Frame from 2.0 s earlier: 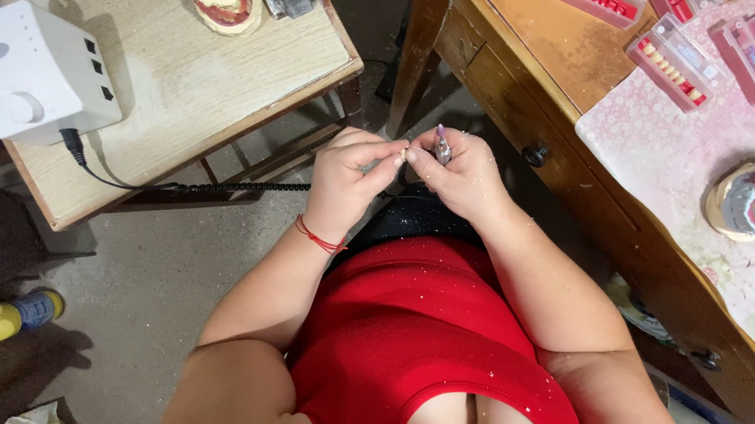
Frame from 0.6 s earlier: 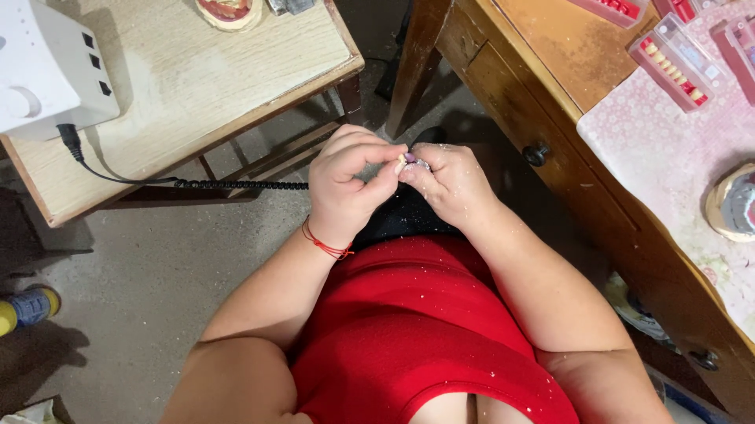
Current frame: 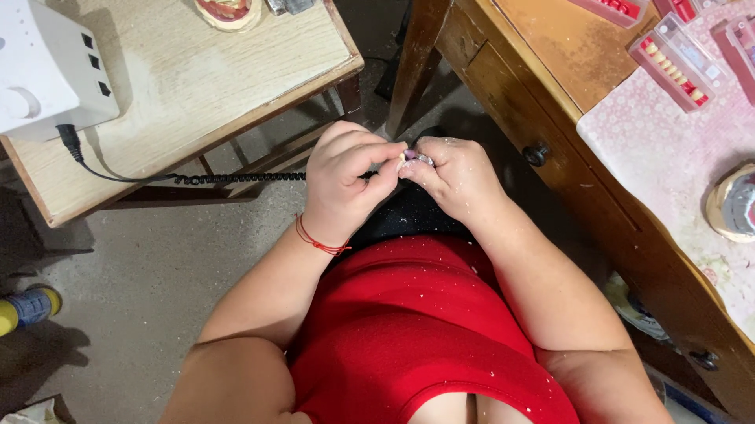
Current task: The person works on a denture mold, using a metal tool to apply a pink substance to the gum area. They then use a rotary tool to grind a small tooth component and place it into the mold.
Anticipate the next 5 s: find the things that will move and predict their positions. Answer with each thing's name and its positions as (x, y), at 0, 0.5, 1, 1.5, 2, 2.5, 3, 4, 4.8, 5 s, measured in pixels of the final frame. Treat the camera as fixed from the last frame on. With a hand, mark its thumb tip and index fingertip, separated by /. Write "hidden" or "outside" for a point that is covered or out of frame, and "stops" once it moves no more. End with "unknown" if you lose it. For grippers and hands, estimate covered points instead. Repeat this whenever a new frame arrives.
rotary grinding handpiece: (426, 161) (424, 163) (423, 165) (423, 162) (422, 162) (423, 163) (420, 161) (426, 157) (424, 158) (445, 148)
right hand: (401, 162)/(422, 169) (402, 164)/(420, 170) (400, 167)/(419, 172) (398, 164)/(414, 172) (400, 161)/(416, 171) (403, 162)/(417, 172) (407, 158)/(411, 174) (404, 157)/(424, 168) (404, 155)/(420, 169) (415, 150)/(412, 153)

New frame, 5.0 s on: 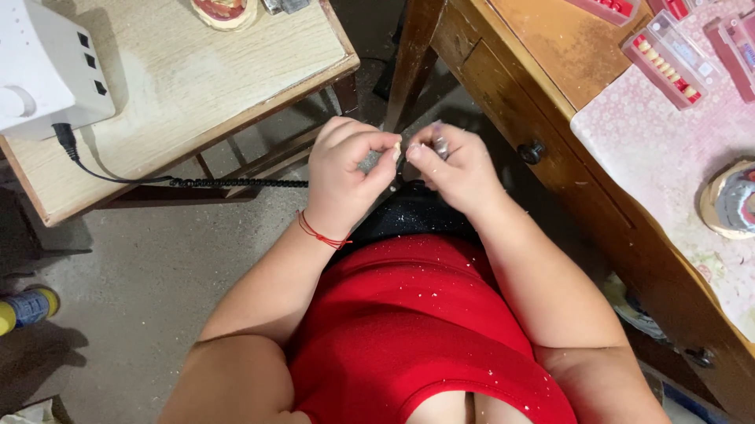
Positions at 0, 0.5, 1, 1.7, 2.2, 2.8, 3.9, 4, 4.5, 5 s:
rotary grinding handpiece: (440, 147) (449, 150) (445, 160) (437, 179) (423, 184) stops
small artificial tooth: (396, 146) (404, 157) (404, 160) (395, 171) (400, 187) stops
left hand: (395, 146)/(397, 141) (402, 157)/(403, 151) (404, 158)/(397, 158) (396, 169)/(388, 169) (412, 185)/(395, 186) stops
right hand: (410, 149)/(408, 152) (413, 161)/(411, 157) (409, 160)/(407, 155) (408, 177)/(404, 173) (398, 201)/(415, 192) (399, 200)/(414, 193) (399, 200)/(416, 191) (401, 197)/(418, 189) (401, 197)/(419, 195) (401, 197)/(417, 187)

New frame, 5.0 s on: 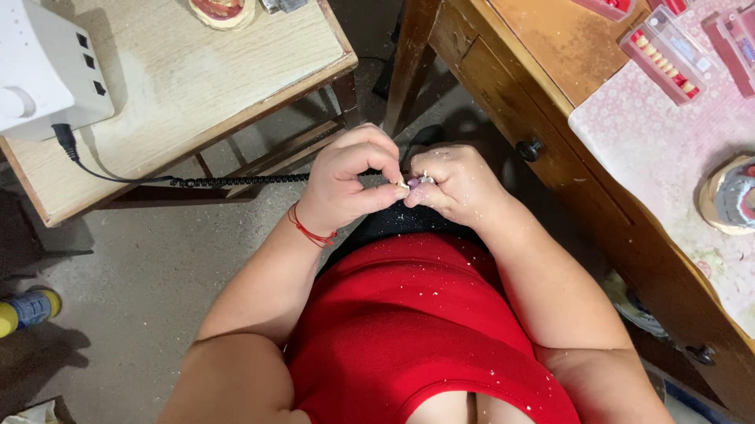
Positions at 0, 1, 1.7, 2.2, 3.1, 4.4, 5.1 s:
rotary grinding handpiece: (425, 180) (437, 169) (440, 165) (447, 164) (433, 160) (353, 122) (134, 71)
small artificial tooth: (402, 185) (402, 175) (407, 169) (414, 172) (397, 176) (361, 206) hidden
left hand: (411, 185)/(396, 183) (409, 174)/(395, 174) (408, 173)/(404, 168) (412, 172)/(411, 169) (400, 175)/(391, 170) (360, 211)/(359, 198) (224, 110)/(217, 115)
right hand: (398, 195)/(415, 186) (408, 175)/(414, 178) (412, 172)/(415, 174) (418, 173)/(416, 176) (402, 177)/(402, 166) (309, 94)/(314, 88) (384, 151)/(374, 121)

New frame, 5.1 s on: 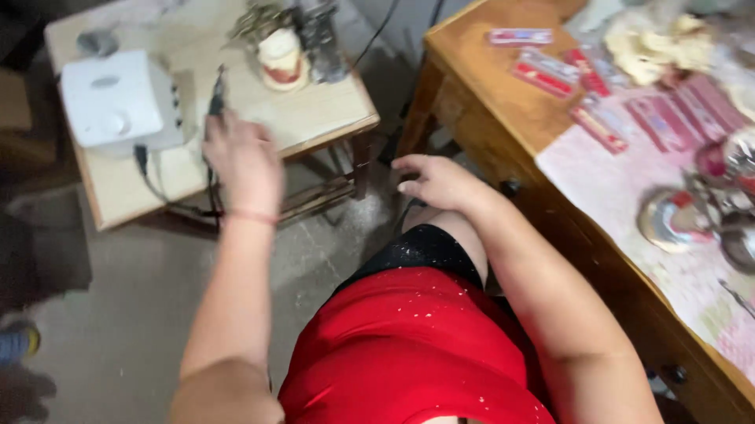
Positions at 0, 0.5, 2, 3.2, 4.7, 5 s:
rotary grinding handpiece: (216, 112) (224, 143) stops
small artificial tooth: hidden hidden (715, 276) (701, 240) (720, 264) hidden
left hand: (279, 144)/(272, 147) (377, 191)/(375, 189) (706, 271)/(700, 258) (686, 246)/(686, 223) (685, 246)/(682, 224) (677, 244)/(685, 224)
right hand: (398, 185)/(391, 163) (413, 256)/(403, 226) (719, 287)/(719, 280) (706, 238)/(709, 232) (738, 260)/(731, 249) (720, 271)/(713, 267)

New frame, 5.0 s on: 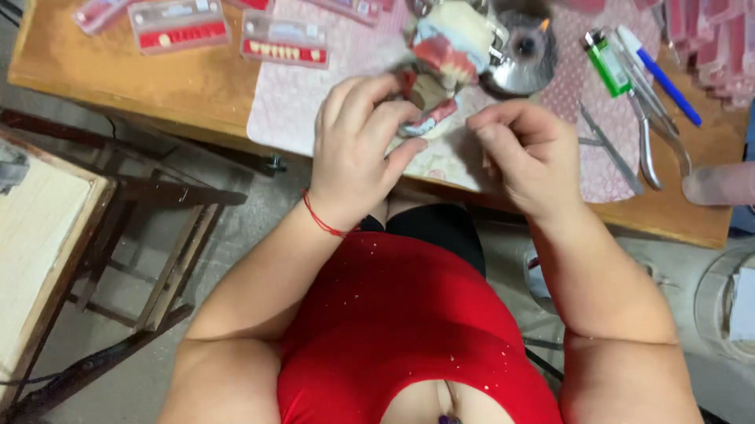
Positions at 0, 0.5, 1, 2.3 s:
left hand: (422, 146)/(411, 124) (374, 182)/(381, 184) (345, 227)/(348, 228) (294, 307)/(268, 230)
right hand: (481, 137)/(479, 132) (520, 115)/(528, 109) (491, 204)/(482, 202) (272, 295)/(222, 281)

